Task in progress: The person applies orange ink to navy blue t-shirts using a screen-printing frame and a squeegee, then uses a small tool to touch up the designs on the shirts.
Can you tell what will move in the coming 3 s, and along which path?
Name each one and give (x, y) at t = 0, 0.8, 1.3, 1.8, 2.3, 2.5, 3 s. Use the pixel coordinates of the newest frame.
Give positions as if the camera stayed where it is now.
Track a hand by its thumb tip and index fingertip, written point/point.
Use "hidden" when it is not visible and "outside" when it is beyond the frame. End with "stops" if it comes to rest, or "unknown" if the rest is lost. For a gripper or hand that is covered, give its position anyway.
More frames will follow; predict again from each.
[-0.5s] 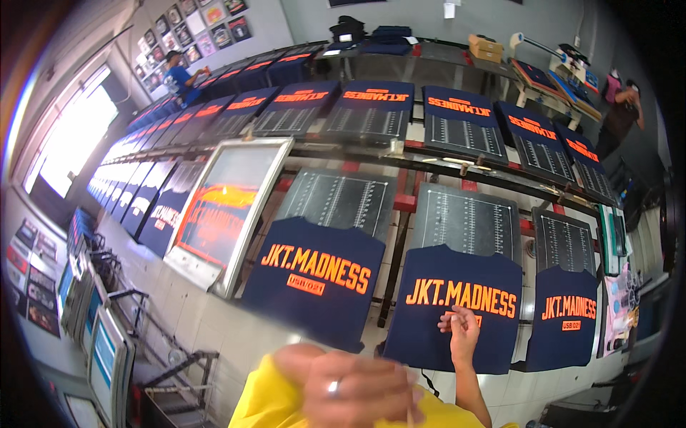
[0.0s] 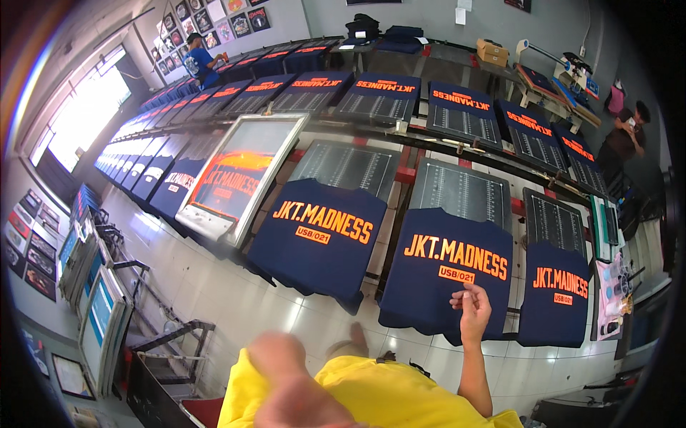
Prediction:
screen-printing frame with orange ink: (238, 175) (238, 175) (238, 175) (238, 175) (240, 176) (237, 176) (185, 183)
left hand: outside (273, 360)/(272, 362) (206, 294)/(210, 294) (170, 222)/(171, 219) (196, 196)/(198, 201) (194, 193)/(194, 203) (142, 214)/(149, 220)
right hand: (466, 292)/(463, 286) (277, 327)/(278, 323) (252, 264)/(253, 258) (262, 230)/(270, 222) (274, 227)/(280, 222) (272, 225)/(277, 220) (209, 214)/(213, 209)

